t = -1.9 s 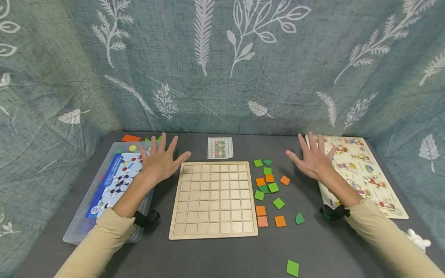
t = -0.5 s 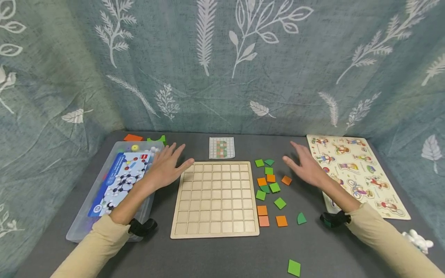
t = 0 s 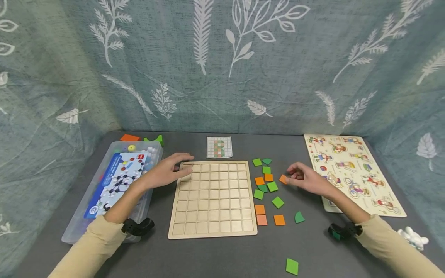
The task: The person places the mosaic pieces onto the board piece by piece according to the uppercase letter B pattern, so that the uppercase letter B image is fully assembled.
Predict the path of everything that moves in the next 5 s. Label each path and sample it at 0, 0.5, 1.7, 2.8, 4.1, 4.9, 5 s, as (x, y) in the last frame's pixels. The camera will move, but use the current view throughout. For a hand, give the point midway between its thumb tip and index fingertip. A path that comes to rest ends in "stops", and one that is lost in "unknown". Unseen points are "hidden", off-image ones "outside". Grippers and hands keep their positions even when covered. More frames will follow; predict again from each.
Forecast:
salmon orange square tile: (284, 179) (284, 179) (238, 175) (204, 176) stops
light green square tile: (272, 187) (272, 187) (272, 187) (272, 187) (272, 187) (270, 185) (262, 182)
left hand: (185, 163) (186, 177) stops
right hand: (276, 174) (273, 175) (231, 175) (196, 176) (264, 188) (257, 185) (249, 183)

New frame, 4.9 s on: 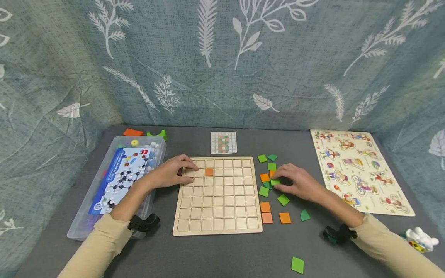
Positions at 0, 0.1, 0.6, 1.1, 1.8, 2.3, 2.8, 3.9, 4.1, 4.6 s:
light green square tile: (275, 182) (267, 179) (219, 174) stops
dark green quarter-circle tile: (272, 158) (272, 158) (272, 158) (272, 158) (272, 158) (272, 158) (272, 158) (273, 157) (272, 157) (252, 161)
right hand: (262, 182) (254, 180) (210, 174) (207, 173) (208, 173) (251, 156) (265, 155) (262, 158) (261, 156) (238, 162)

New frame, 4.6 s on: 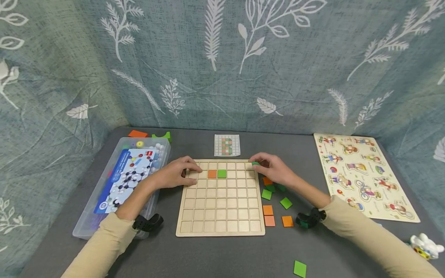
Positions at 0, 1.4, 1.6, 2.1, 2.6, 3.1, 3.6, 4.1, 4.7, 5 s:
dark green quarter-circle tile: (255, 164) (230, 172) stops
right hand: (241, 164) (218, 172) (219, 173) (223, 177) (252, 184) (269, 176) (265, 167) stops

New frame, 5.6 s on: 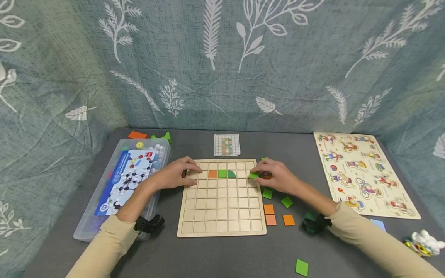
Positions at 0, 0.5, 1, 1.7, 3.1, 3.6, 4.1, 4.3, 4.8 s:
light green square tile: (254, 176) (234, 180) (213, 183) stops
orange square tile: (277, 177) (277, 177) (277, 177) (277, 177) (277, 177) (277, 177) (278, 177) (275, 175) (239, 181)
right hand: (243, 176) (223, 180) (203, 183) (203, 185) (265, 175) (264, 177) (265, 176) (260, 177) (227, 182)

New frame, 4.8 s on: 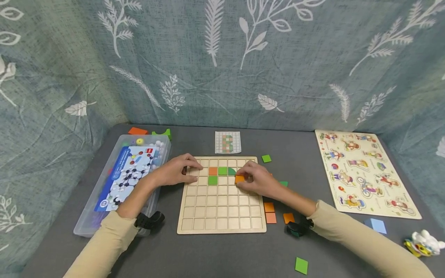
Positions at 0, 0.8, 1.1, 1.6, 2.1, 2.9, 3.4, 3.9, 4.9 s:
orange square tile: (269, 178) (269, 178) (269, 178) (269, 178) (269, 178) (268, 177) (269, 174) (269, 174) (257, 176)
right hand: (228, 180) (221, 181) (222, 181) (231, 180) (261, 175) (256, 177) (257, 174) (258, 174) (246, 177)

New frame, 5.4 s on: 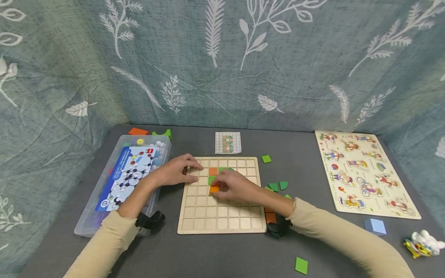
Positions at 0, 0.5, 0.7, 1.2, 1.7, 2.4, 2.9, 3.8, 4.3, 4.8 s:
right hand: (206, 190) (202, 190) (202, 189) (203, 194) (210, 190) (257, 157) (256, 158) stops

